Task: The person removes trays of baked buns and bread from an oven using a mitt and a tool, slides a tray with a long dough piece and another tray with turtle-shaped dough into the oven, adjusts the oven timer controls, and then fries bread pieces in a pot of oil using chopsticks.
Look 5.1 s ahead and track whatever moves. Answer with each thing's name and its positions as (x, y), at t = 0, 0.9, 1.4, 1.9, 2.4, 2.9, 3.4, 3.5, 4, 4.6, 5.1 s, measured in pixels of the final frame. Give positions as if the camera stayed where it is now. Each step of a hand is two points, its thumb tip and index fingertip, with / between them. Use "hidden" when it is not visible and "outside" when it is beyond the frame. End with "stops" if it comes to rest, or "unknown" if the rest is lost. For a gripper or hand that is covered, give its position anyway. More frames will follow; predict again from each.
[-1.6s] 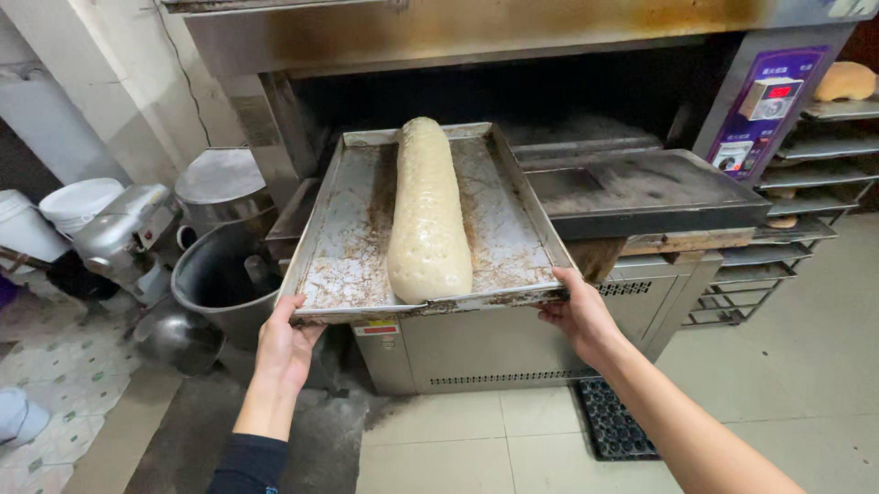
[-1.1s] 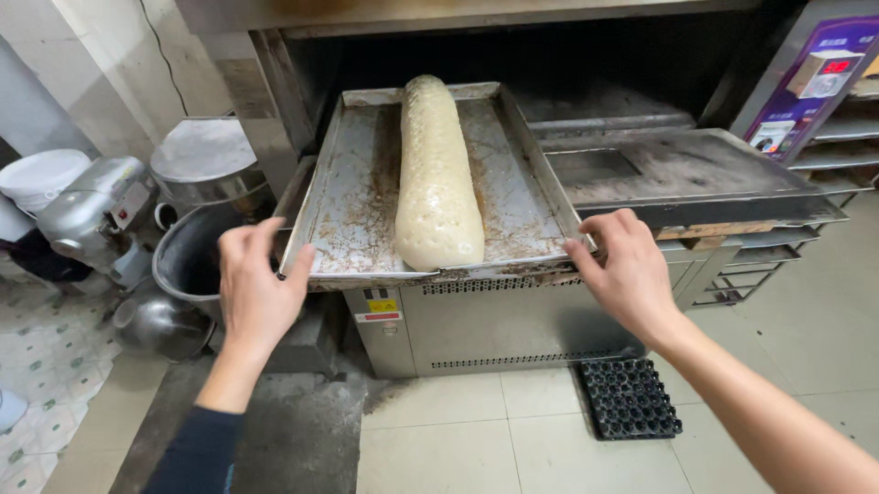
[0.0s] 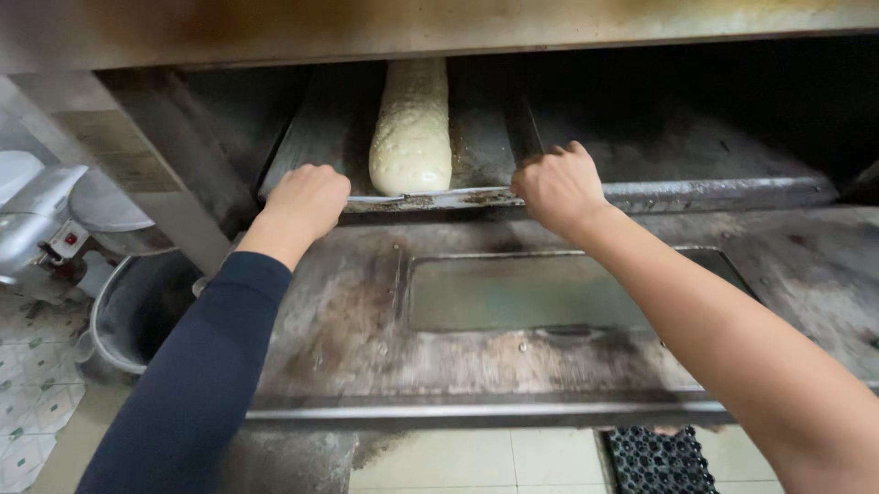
metal baking tray with long dough loaf: (409, 130) (497, 18) stops
left hand: (328, 197)/(330, 201) (273, 248)/(269, 251) unknown
right hand: (524, 191)/(529, 197) (422, 201)/(432, 199) outside outside outside outside outside outside outside outside outside

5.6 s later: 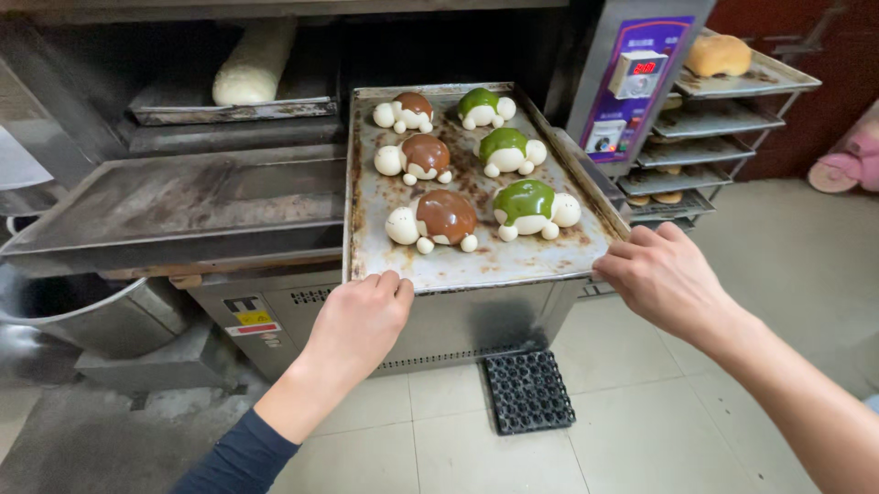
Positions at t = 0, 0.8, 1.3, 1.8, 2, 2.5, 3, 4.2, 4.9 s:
metal baking tray with turtle-shaped buns: (467, 181) (491, 60) (488, 59) (501, 37) (501, 37) (501, 37) (501, 37) hidden hidden
steel oven door with window and handle: (309, 199) (309, 199) (309, 199) (309, 199) (309, 199) (462, 156) (414, 152) (447, 120) (589, 46)
left hand: (389, 311)/(393, 300) (431, 131)/(429, 137) (425, 124)/(424, 128) (452, 138)/(442, 137) (419, 164)/(409, 169) (395, 248)/(390, 238) (355, 208)/(358, 208) (365, 111)/(369, 115) (503, 147)/(500, 153)
right hand: (602, 277)/(602, 271) (557, 133)/(561, 139) (546, 123)/(555, 131) (511, 128)/(519, 130) (496, 126)/(502, 126) (473, 186)/(479, 180) (478, 208)/(483, 204) (490, 112)/(487, 86) (615, 142)/(622, 142)

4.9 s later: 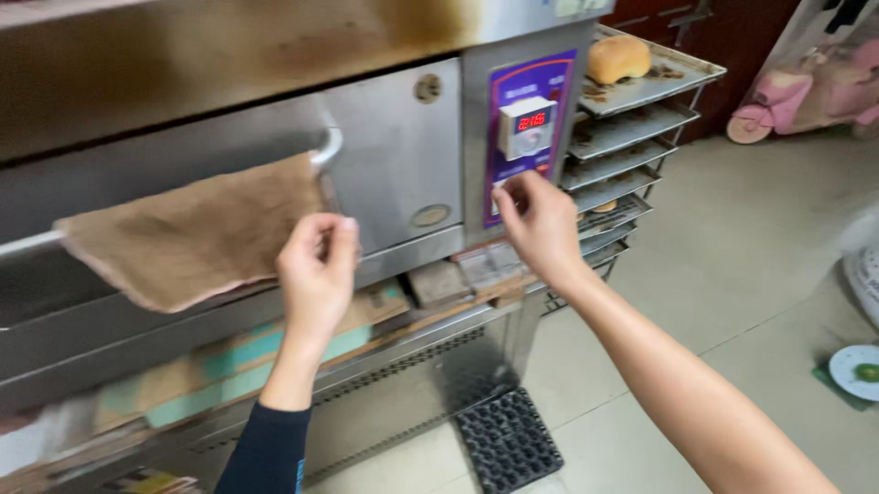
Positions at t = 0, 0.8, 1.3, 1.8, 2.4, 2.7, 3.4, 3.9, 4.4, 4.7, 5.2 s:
left hand: (350, 224)/(350, 231) (527, 203)/(525, 158) (530, 108)/(534, 52) (523, 75)/(524, 29) (531, 82)/(526, 42) (534, 81)/(527, 41) (537, 78)/(528, 36) (538, 81)/(529, 37) (549, 79)/(539, 34) (537, 155)/(517, 130) (726, 357)/(736, 301)
right hand: (497, 195)/(507, 194) (571, 176)/(560, 154) (565, 97)/(564, 52) (563, 64)/(558, 31) (574, 62)/(563, 40) (577, 61)/(564, 39) (581, 59)/(568, 38) (582, 61)/(569, 40) (590, 64)/(579, 39) (590, 158)/(581, 137) (720, 275)/(659, 287)

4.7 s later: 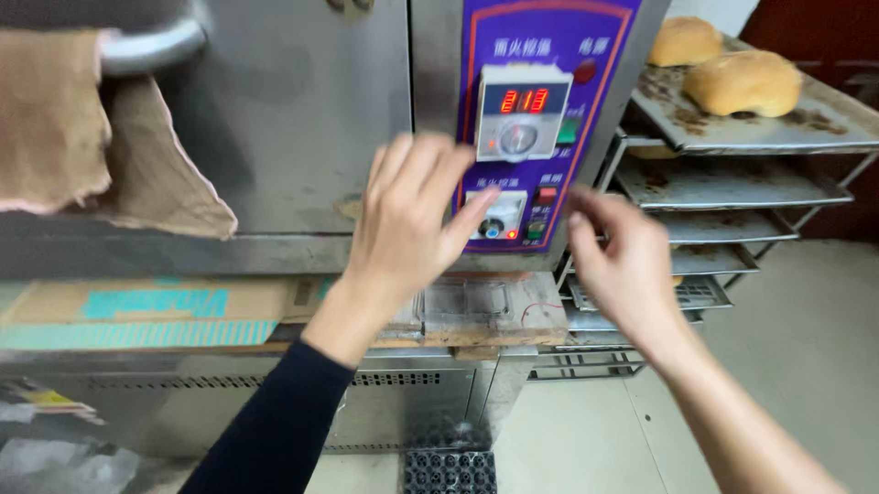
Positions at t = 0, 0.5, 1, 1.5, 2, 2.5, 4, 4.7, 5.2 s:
left hand: (488, 199)/(462, 162) outside/(752, 464) outside unknown
right hand: (576, 218)/(571, 190) (742, 415)/(655, 404) unknown

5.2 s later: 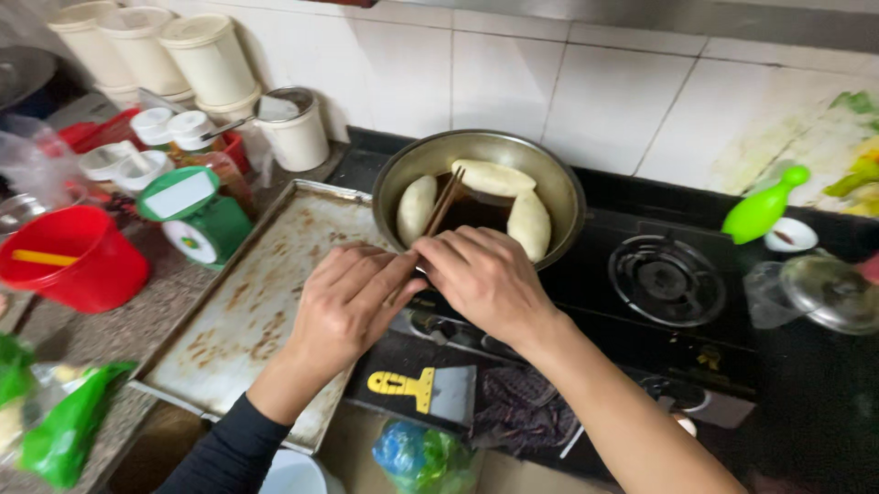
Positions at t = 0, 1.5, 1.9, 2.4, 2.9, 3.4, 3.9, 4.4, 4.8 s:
wooden chopstick: (439, 209) (478, 188) (471, 183) (476, 172) (483, 166) (490, 176) (540, 118) (568, 131) (569, 136)
wooden chopstick: (446, 211) (580, 191) (581, 195) (587, 198) (585, 188) (557, 213) (562, 205) stops
oval fried bread piece: (529, 224) (531, 211) (520, 217) (525, 213) (523, 201) (537, 201) (542, 200) (544, 207) (544, 209)
left hand: (421, 283)/(412, 250) (471, 173)/(474, 172) (458, 163)/(461, 162) (462, 155)/(466, 152) (473, 151)/(476, 146) (484, 158)/(486, 156) (550, 67)/(535, 85) (605, 54)/(599, 60) (606, 60)/(592, 80)
right hand: (430, 267)/(427, 244) (580, 176)/(586, 182) (585, 178)/(588, 188) (590, 181)/(593, 193) (591, 174)/(594, 181) (551, 204)/(550, 202) (564, 195)/(565, 193) (572, 188)/(574, 191) (571, 188)/(572, 189)

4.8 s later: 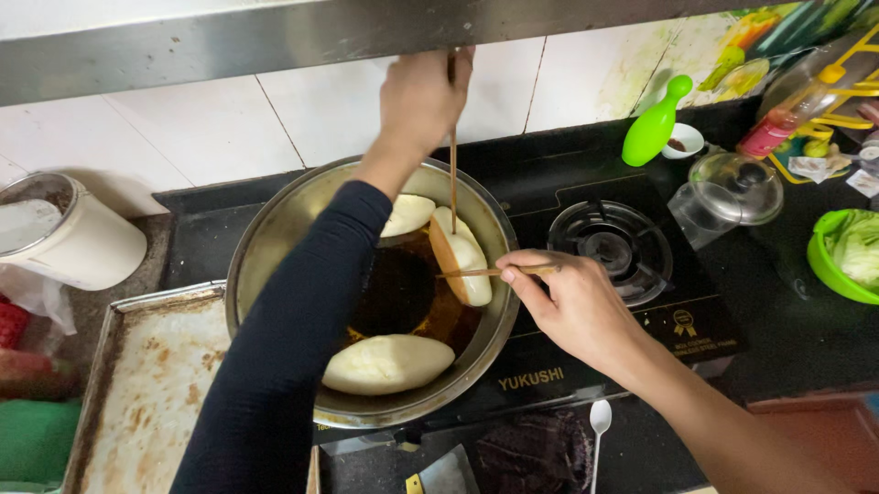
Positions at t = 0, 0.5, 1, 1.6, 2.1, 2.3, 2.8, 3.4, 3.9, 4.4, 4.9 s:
wooden chopstick: (453, 158) (481, 177) (493, 202) (499, 175) (494, 204) (485, 205) (483, 199) (497, 195) (490, 194) (433, 173) (277, 229)
wooden chopstick: (497, 272) (501, 273) (501, 277) (502, 279) (502, 279) (501, 282) (504, 282) (506, 280) (506, 283) (517, 284) (464, 247)
oval fried bread piece: (460, 257) (458, 256) (461, 261) (460, 257) (462, 260) (459, 261) (460, 260) (460, 258) (451, 263) (436, 282) (428, 307)
left hand: (467, 52)/(456, 80) (513, 75)/(487, 108) (546, 111)/(514, 139) (537, 87)/(506, 121) (533, 146)/(497, 170) (524, 145)/(490, 166) (519, 136)/(492, 160) (538, 133)/(500, 160) (531, 135)/(498, 157) (453, 109)/(436, 141) (261, 215)/(262, 215)
right hand: (507, 272)/(504, 264) (509, 277)/(507, 265) (511, 282)/(509, 270) (511, 285)/(509, 273) (513, 287)/(509, 275) (513, 287)/(509, 275) (517, 288)/(511, 277) (517, 289)/(513, 274) (523, 290)/(519, 279) (533, 287)/(526, 274) (464, 252)/(457, 235)

